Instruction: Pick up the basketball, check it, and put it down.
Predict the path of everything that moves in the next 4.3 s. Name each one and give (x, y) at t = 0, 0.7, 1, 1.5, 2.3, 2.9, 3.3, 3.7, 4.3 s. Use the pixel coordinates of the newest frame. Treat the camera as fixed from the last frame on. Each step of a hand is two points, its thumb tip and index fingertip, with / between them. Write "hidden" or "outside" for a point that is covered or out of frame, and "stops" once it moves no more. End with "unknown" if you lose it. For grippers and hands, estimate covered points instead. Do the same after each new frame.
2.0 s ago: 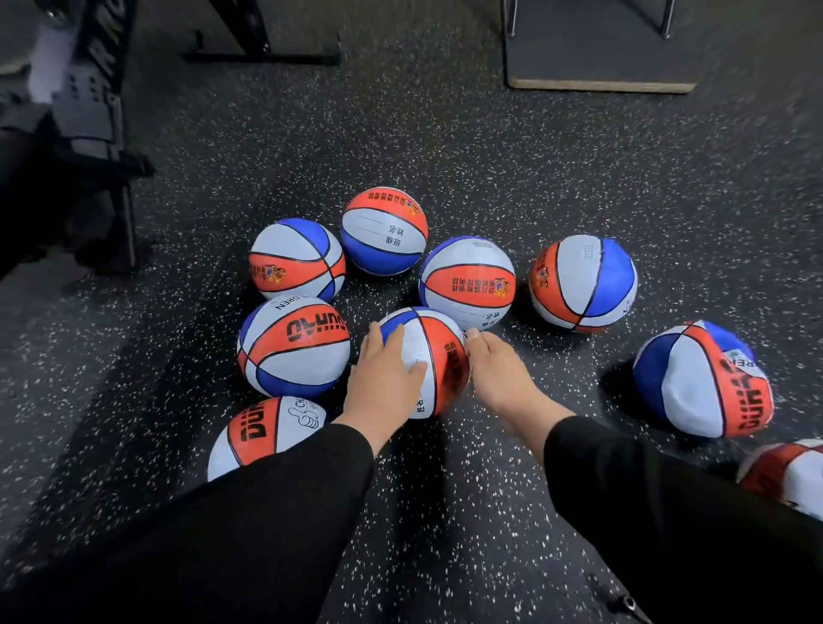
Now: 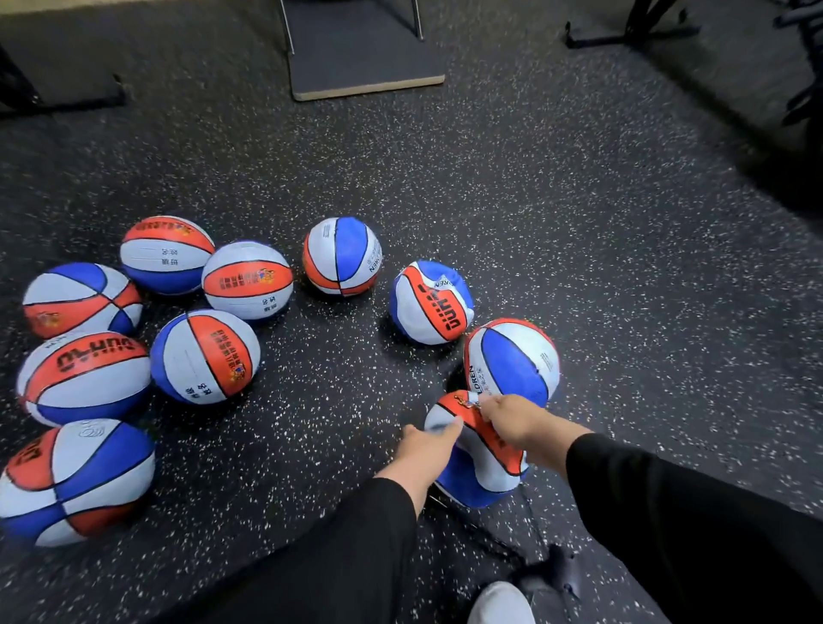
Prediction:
red, white and blue basketball: (476, 450) (382, 378) (216, 282) outside outside outside outside outside outside
metal inflation needle: hidden hidden (286, 188) hidden hidden outside outside outside (60, 260)
left hand: (460, 418)/(412, 429) (377, 374)/(363, 385) (185, 302)/(187, 286) unknown
right hand: (484, 398)/(482, 422) (403, 333)/(393, 362) (313, 191)/(320, 250) outside outside outside outside outside (72, 275)/outside

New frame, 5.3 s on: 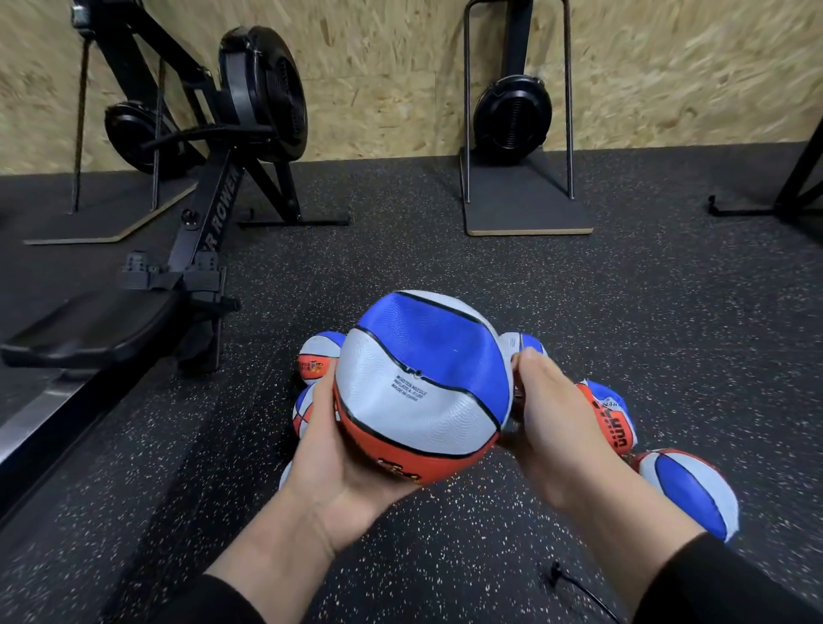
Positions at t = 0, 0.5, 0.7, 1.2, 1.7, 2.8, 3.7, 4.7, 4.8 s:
red, white and blue basketball: (424, 386) (426, 377) (431, 372) (423, 374) (427, 380) (431, 389) (434, 394) (480, 393) (498, 409)
metal inflation needle: (501, 365) (462, 363) (470, 369) (459, 374) (458, 383) hidden (457, 396) (516, 401) (516, 401)
left hand: (358, 354)/(416, 363) (362, 348)/(411, 354) (370, 346)/(420, 346) (371, 351)/(402, 342) (387, 363)/(392, 347) (397, 363)/(389, 342) (398, 367)/(396, 349) (470, 395)/(409, 338) (493, 464)/(436, 348)
right hand: (512, 355)/(486, 366) (479, 366)/(464, 352) (482, 374)/(471, 366) (474, 375)/(463, 371) (469, 385)/(459, 389) (464, 392)/(472, 403) (465, 400)/(474, 408) (537, 376)/(521, 387) (550, 383)/(535, 398)

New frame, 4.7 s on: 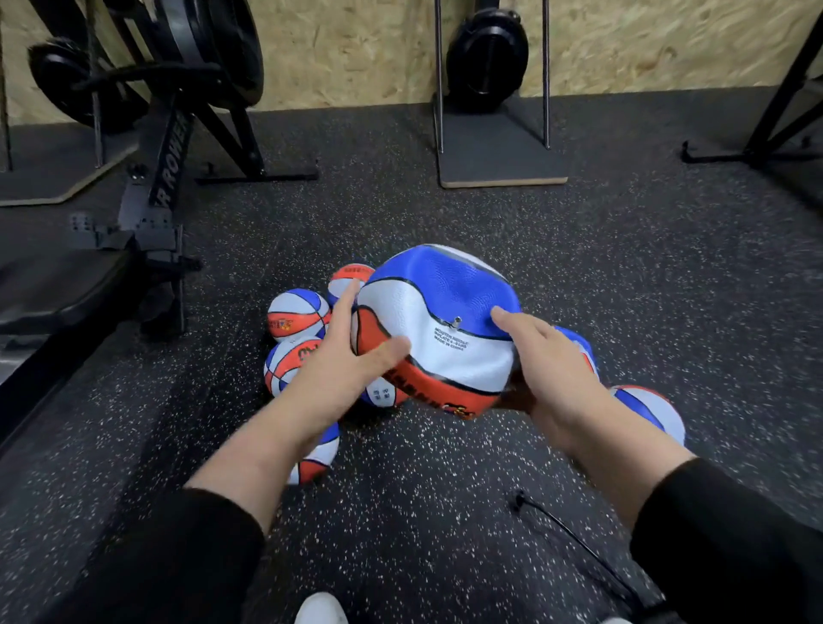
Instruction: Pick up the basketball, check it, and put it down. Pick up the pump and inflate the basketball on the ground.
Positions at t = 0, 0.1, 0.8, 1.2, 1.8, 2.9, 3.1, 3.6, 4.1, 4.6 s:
red, white and blue basketball: (435, 331) (454, 346) (470, 454) (451, 471) (496, 475) (538, 493) (542, 499) (533, 497) stops
black air pump with hose: (617, 585) (617, 585) (617, 585) (504, 460) (597, 490) (650, 501) (651, 504) (640, 512) (635, 511) (633, 510)
left hand: (420, 329)/(364, 280) (446, 397)/(392, 290) (474, 492)/(442, 411) (467, 494)/(427, 428) (509, 502)/(482, 431) (551, 524)/(522, 452) (554, 529)/(530, 458) (543, 525)/(513, 452) (541, 525)/(516, 450) (544, 532)/(518, 453)
right hand: (491, 311)/(477, 323) (505, 318)/(492, 335) (509, 425)/(507, 447) (517, 518)/(515, 495) (563, 479)/(553, 475) (561, 484)/(562, 478) (563, 484)/(563, 481) (556, 492)/(560, 490) (558, 491)/(560, 490) (549, 491)/(549, 492)

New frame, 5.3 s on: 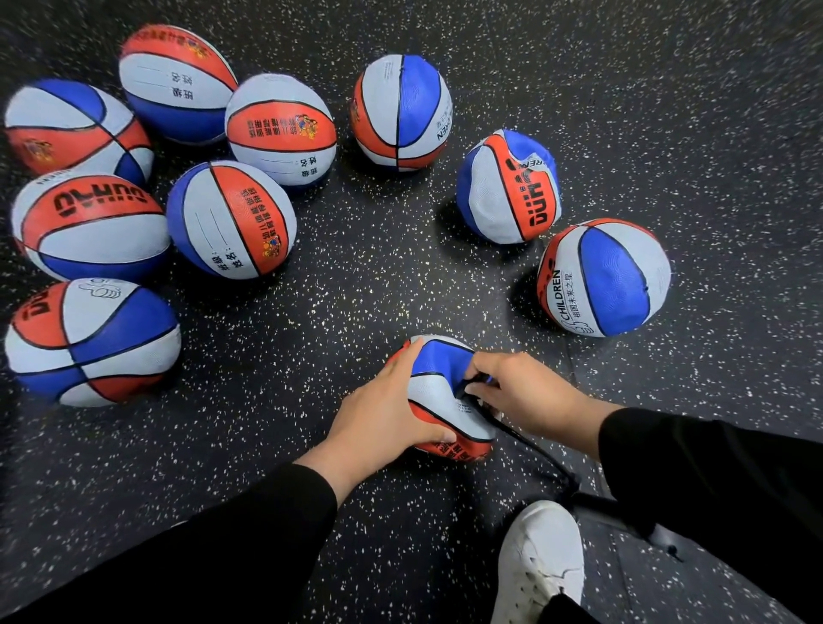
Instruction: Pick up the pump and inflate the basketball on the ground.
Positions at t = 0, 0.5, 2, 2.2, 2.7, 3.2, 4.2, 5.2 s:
red, white and blue basketball: (442, 398) (441, 393) (452, 405) (462, 413) stops
black air pump with hose: (601, 507) (584, 504) (635, 525) (633, 527) (670, 542) (601, 504) (611, 503) (632, 515)
left hand: (456, 439)/(430, 333) (457, 431)/(430, 330) (470, 430)/(429, 351) (482, 437)/(427, 363) (484, 427)/(425, 350) (482, 418)/(423, 343) (483, 418)/(427, 342) (485, 432)/(424, 341)
right hand: (470, 388)/(469, 388) (472, 402)/(469, 356) (616, 534)/(628, 487) (617, 506)/(647, 525) (664, 452)/(687, 494) (587, 443)/(618, 497) (610, 447)/(626, 492) (621, 439)/(675, 497)

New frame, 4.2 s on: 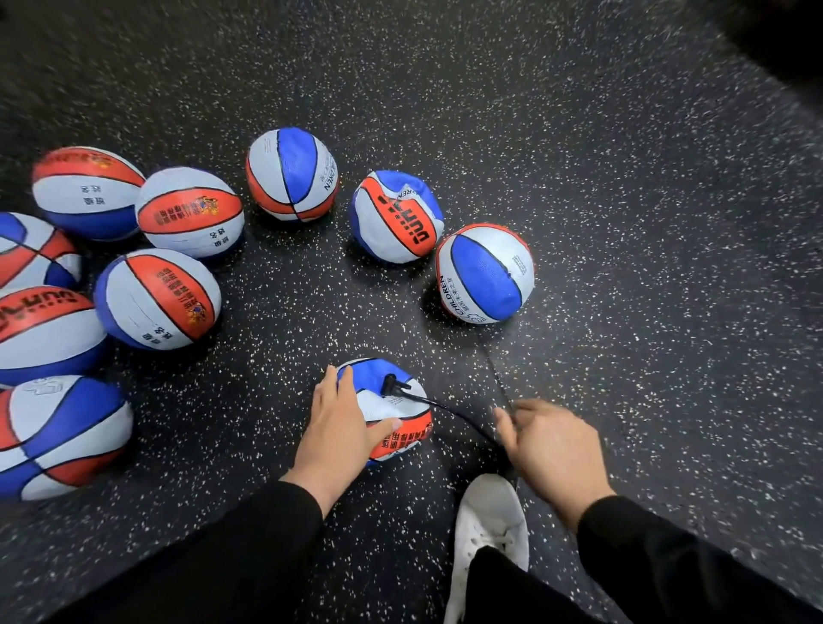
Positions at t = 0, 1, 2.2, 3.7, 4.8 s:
black air pump with hose: (509, 457) (512, 459) (510, 460) (521, 445) (516, 461)
left hand: (396, 414)/(339, 362) (400, 425)/(336, 362) (400, 423)/(335, 360) (401, 430)/(335, 359) (390, 399)/(343, 351)
right hand: (498, 410)/(523, 445) (494, 401)/(542, 436) (499, 415)/(533, 456) (506, 359)/(554, 401) (500, 397)/(545, 438)

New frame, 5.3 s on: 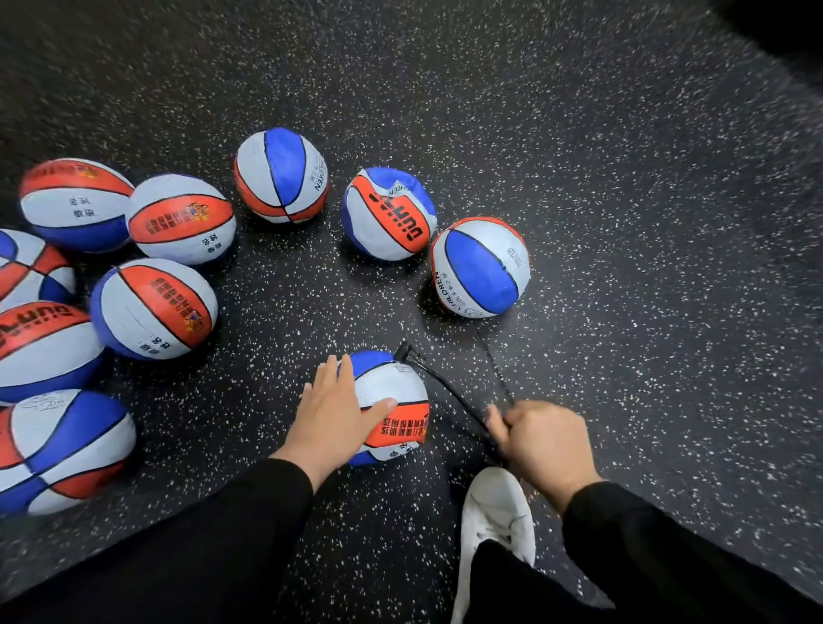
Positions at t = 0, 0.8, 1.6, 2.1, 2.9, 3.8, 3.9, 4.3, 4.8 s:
black air pump with hose: (507, 454) (523, 449) (521, 446) (519, 439) (525, 431) (491, 456) (507, 452) (522, 448) (527, 443)
left hand: (393, 395)/(341, 349) (394, 393)/(341, 347) (383, 382)/(342, 348) (392, 408)/(346, 356) (391, 407)/(343, 356) (397, 412)/(345, 358) stops
right hand: (490, 412)/(525, 448) (498, 369)/(545, 405) (511, 355)/(556, 402) (500, 347)/(545, 391) (514, 330)/(551, 372) (483, 432)/(516, 467) (494, 420)/(532, 453) (516, 376)/(556, 423) (522, 350)/(557, 400)

